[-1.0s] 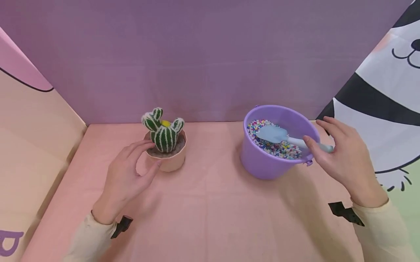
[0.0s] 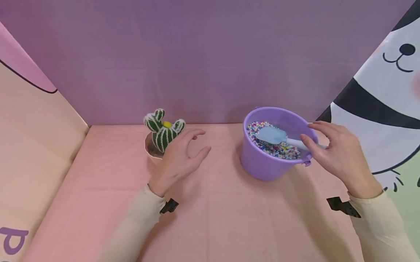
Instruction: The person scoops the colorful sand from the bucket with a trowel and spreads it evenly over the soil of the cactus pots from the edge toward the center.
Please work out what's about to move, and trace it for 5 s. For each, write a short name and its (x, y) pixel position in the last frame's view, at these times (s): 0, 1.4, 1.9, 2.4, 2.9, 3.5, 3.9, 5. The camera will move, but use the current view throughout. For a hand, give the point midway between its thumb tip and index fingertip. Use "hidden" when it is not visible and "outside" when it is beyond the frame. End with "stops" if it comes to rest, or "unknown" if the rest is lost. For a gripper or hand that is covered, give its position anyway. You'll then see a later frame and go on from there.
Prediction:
light blue plastic trowel: (283, 138) (283, 138) (292, 138) (300, 145) (285, 145) (287, 144) (290, 141) (293, 138)
left hand: (215, 140) (262, 140) stops
right hand: (309, 132) (297, 142) (307, 141) (315, 145) (298, 146) (302, 146) (308, 145) (314, 143)

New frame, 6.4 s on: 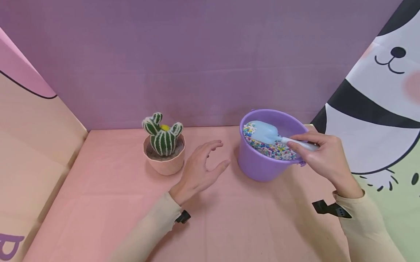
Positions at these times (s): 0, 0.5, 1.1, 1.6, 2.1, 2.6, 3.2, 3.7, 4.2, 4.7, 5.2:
light blue plastic trowel: (275, 137) (268, 138) (250, 139) (237, 140) (224, 143) (212, 144) (202, 143) (199, 143) stops
left hand: (233, 151) (215, 154) (199, 155) (185, 155) (171, 152) (161, 149) (165, 145) (165, 146) (167, 148) stops
right hand: (294, 141) (285, 141) (269, 142) (256, 143) (243, 145) (230, 145) (219, 143) (214, 142) stops

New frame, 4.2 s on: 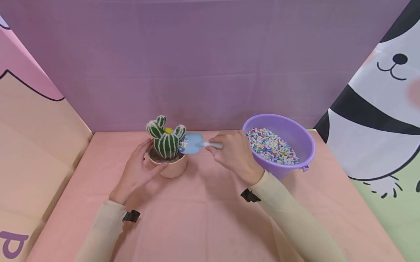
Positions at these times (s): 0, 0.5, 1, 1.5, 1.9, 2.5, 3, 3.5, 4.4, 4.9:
left hand: (170, 150) (172, 152) (172, 151) (177, 150) (174, 151) (176, 152) (177, 151) (176, 152) (177, 155) (177, 155)

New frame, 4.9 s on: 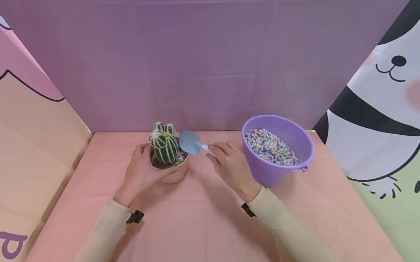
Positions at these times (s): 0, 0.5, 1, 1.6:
light blue plastic trowel: (198, 145) (201, 148) (209, 145) (237, 136)
left hand: (176, 156) (176, 155) (165, 145) (178, 154)
right hand: (216, 151) (219, 153) (229, 150) (256, 140)

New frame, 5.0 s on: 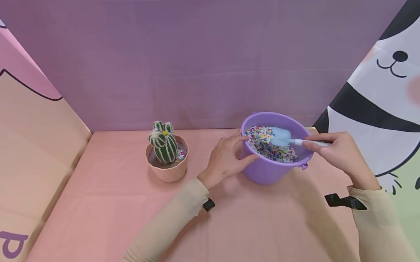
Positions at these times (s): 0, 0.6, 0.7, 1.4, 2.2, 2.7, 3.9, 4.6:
light blue plastic trowel: (288, 140) (293, 140) (292, 140) (291, 139) (282, 138) (275, 139) (248, 143) (237, 144)
left hand: (259, 147) (259, 147) (259, 147) (259, 146) (241, 149) (225, 154) (198, 158) (188, 159)
right hand: (308, 141) (313, 144) (313, 144) (312, 143) (304, 141) (295, 142) (269, 145) (258, 145)

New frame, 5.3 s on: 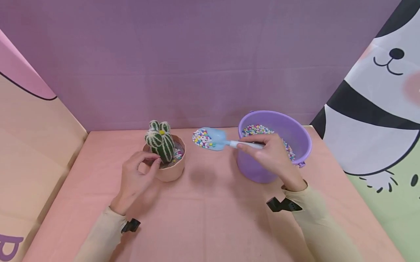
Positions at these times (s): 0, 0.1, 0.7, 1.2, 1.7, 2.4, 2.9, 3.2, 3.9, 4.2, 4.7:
light blue plastic trowel: (223, 142) (221, 142) (209, 145) (202, 151) (200, 150) (197, 147) stops
left hand: (169, 158) (166, 156) (158, 153) (162, 153) (164, 155) stops
right hand: (244, 143) (243, 144) (231, 147) (223, 152) (219, 150) (214, 147) stops

